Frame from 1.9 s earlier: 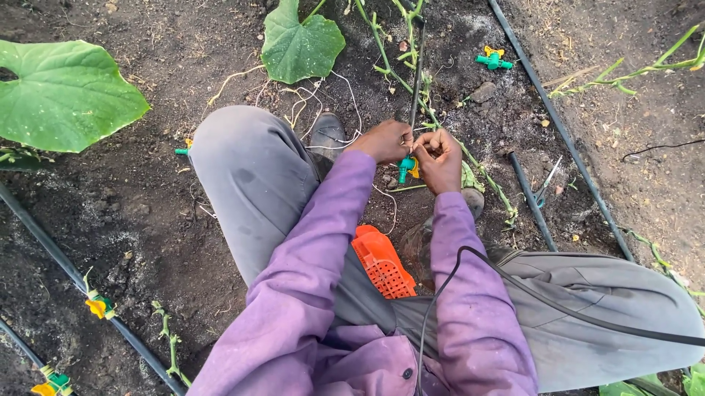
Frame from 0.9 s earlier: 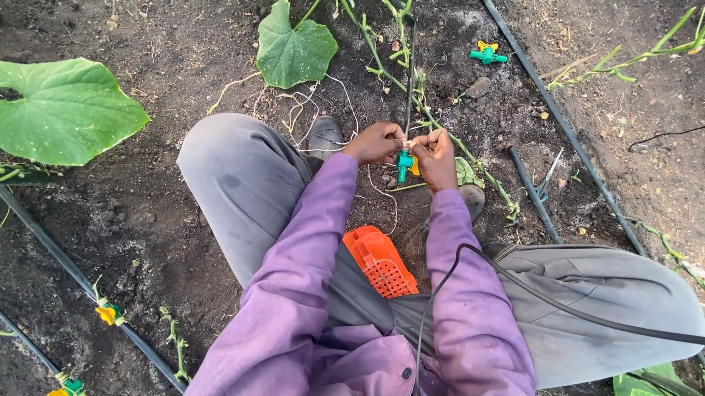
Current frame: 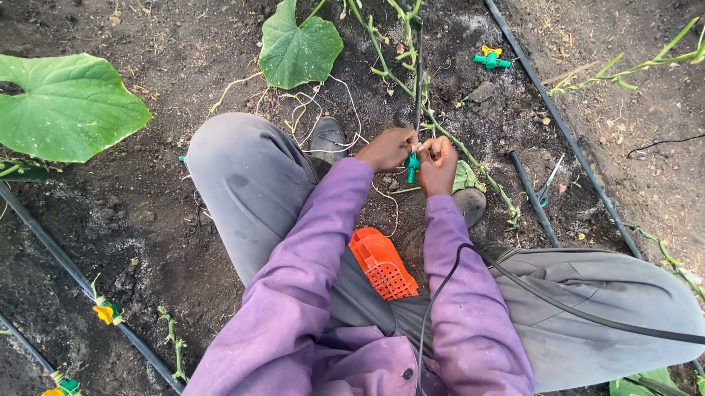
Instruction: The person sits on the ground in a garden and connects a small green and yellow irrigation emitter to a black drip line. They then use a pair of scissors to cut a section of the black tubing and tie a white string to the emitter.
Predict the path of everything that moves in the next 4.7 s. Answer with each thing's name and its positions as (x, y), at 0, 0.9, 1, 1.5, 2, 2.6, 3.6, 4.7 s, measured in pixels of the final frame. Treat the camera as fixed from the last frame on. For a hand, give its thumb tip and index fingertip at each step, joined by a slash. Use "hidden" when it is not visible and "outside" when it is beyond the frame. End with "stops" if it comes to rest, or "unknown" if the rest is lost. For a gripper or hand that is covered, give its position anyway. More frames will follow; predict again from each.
green and yellow valve: (413, 164) (414, 164) (413, 164) (417, 167) (413, 167) (408, 172) (403, 166) (416, 148)
black drip tube: (419, 86) (416, 86) (417, 85) (418, 87) (415, 88) (411, 90) (413, 87) (433, 76)
left hand: (413, 148)/(409, 152) (410, 150)/(412, 156) (407, 151)/(409, 156) (416, 148)/(415, 152) (414, 147)/(413, 150) (415, 155)/(407, 156) (407, 150)/(407, 148) (415, 128)/(411, 130)
right hand: (418, 147)/(435, 158) (419, 146)/(428, 160) (421, 146)/(432, 155) (421, 148)/(428, 151) (419, 148)/(432, 152) (414, 158)/(424, 162) (412, 156)/(421, 166) (426, 131)/(432, 133)

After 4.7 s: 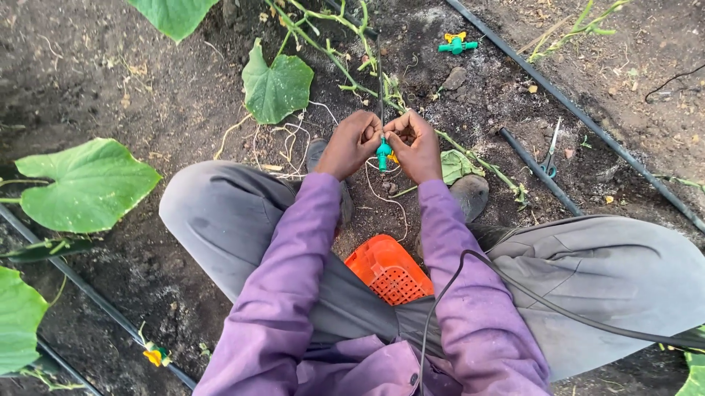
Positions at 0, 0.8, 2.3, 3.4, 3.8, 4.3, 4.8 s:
green and yellow valve: (384, 152) (376, 139) (377, 145) (391, 155) (397, 158) (427, 143) (463, 110)
black drip tube: (381, 82) (383, 75) (377, 83) (378, 83) (381, 82) (379, 71) (376, 56)
left hand: (380, 134)/(375, 136) (368, 122)/(372, 118) (368, 129)/(371, 131) (378, 139)/(378, 141) (393, 133)/(396, 139) (409, 129)/(412, 126) (436, 111)/(442, 108)
right hand: (390, 134)/(394, 135) (374, 120)/(386, 109) (388, 124)/(402, 137) (392, 134)/(388, 141) (397, 146)/(414, 141) (413, 151)/(423, 135) (460, 124)/(463, 109)

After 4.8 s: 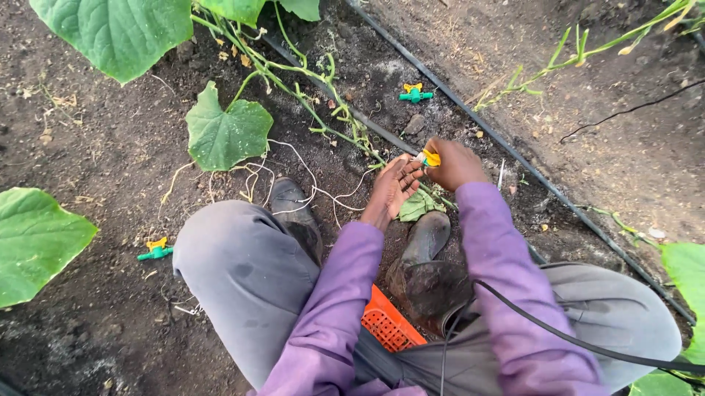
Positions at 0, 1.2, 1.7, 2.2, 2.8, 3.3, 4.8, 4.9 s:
green and yellow valve: (430, 160) (457, 147) (455, 150) (455, 151) (459, 147) (456, 152) stops
black drip tube: (347, 108) (370, 84) (373, 91) (377, 93) (382, 88) (375, 95) stops
left hand: (406, 160)/(409, 157) (441, 141)/(438, 142) (436, 139)/(436, 139) (428, 139)/(434, 138) (434, 140)/(437, 132) (432, 145)/(433, 139) (438, 141)/(437, 142) (437, 140)/(435, 140)
right hand: (428, 173)/(429, 158) (450, 152)/(454, 136) (450, 154)/(455, 138) (454, 153)/(459, 144) (452, 145)/(451, 133) (446, 148)/(449, 140) (446, 154)/(448, 144) (443, 149)/(446, 140)

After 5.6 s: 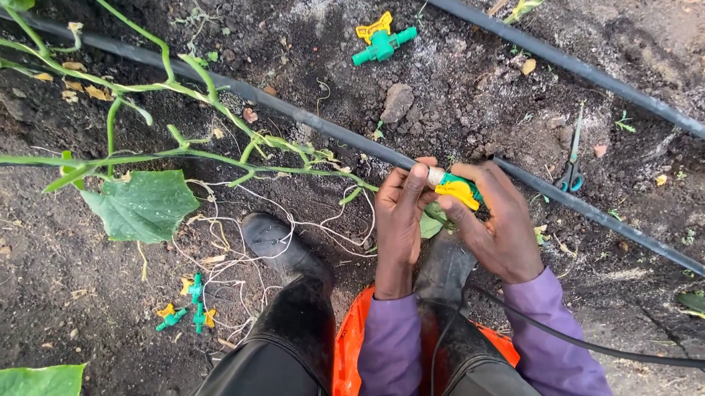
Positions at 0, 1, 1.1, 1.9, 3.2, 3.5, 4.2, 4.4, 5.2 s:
green and yellow valve: (456, 188) (452, 187) (451, 188) (460, 181) (463, 166) (459, 175) (466, 191) (475, 189) (481, 190)
black drip tube: (295, 113) (295, 113) (294, 113) (297, 120) (309, 110) (308, 114) (316, 123) (322, 117) (331, 121)
black drip tube: (599, 218) (599, 218) (599, 218) (599, 218) (634, 212) (651, 214) (649, 236) (657, 235) (665, 232)
left hand: (421, 170)/(428, 162) (433, 171)/(434, 174) (434, 169)/(434, 178) (413, 173)/(431, 156) (434, 157)/(425, 145) (430, 154)/(429, 144) (412, 149)/(446, 176) (424, 145)/(453, 178) (432, 148)/(457, 181)
right hand: (441, 199)/(453, 166) (442, 197)/(450, 164) (442, 198)/(449, 167) (452, 185)/(446, 161) (517, 188)/(518, 171) (534, 200)/(522, 178) (507, 219)/(504, 216) (508, 221)/(508, 214) (513, 216)/(517, 212)

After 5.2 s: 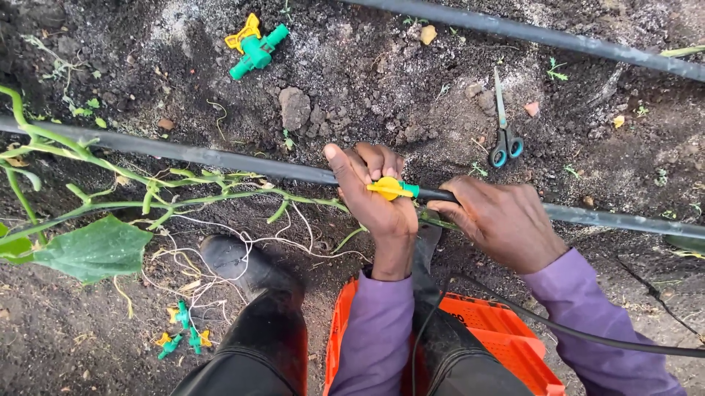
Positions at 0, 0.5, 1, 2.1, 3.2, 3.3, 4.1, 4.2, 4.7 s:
black drip tube: (564, 213) (560, 210) (556, 207) (553, 215) (560, 219) (560, 219) (554, 210) stops
left hand: (327, 154)/(363, 184) (333, 155)/(365, 184) (335, 154)/(367, 184) (334, 148)/(363, 183) (344, 155)/(372, 190) (343, 155)/(372, 190) (341, 151)/(370, 183) stops
right hand: (435, 205)/(447, 197) (426, 205)/(443, 203) (423, 203)/(437, 200) (444, 220)/(453, 211) (447, 216)/(468, 218) (447, 217)/(469, 220) (443, 197)/(445, 209) (428, 200)/(439, 205) (427, 197)/(436, 195)

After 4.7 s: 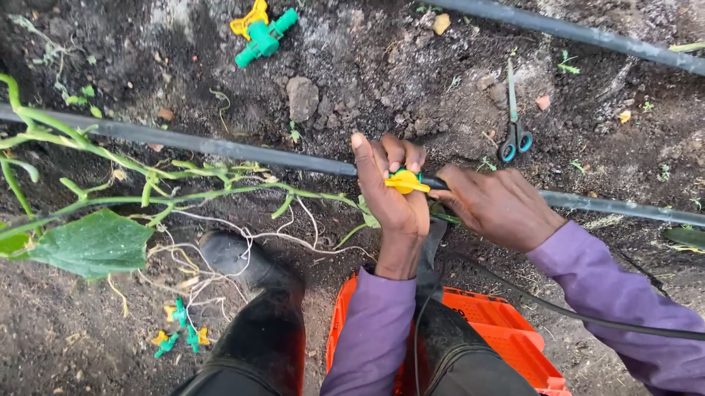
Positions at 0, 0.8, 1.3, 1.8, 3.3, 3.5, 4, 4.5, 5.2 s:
green and yellow valve: (405, 180) (403, 187) (399, 169) (395, 165) (382, 173) stops
black drip tube: (209, 146) (209, 148) (205, 141) (206, 136) (193, 159) stops
black drip tube: (567, 200) (572, 200) (570, 189) (559, 191) (513, 198) stops
white string: (273, 234) (273, 234) (273, 234) (273, 234) (291, 316) (229, 273) (305, 205) (363, 222) outside
left hand: (354, 141)/(383, 172) (360, 146)/(386, 179) (357, 135)/(382, 165) (344, 163)/(352, 152) outside outside outside outside outside
right hand: (438, 190)/(447, 189) (434, 191)/(418, 174) (421, 172)/(405, 152) (410, 179)/(418, 165) (428, 269)/(402, 270) (436, 242)/(436, 257) (592, 125)/(571, 132) unknown

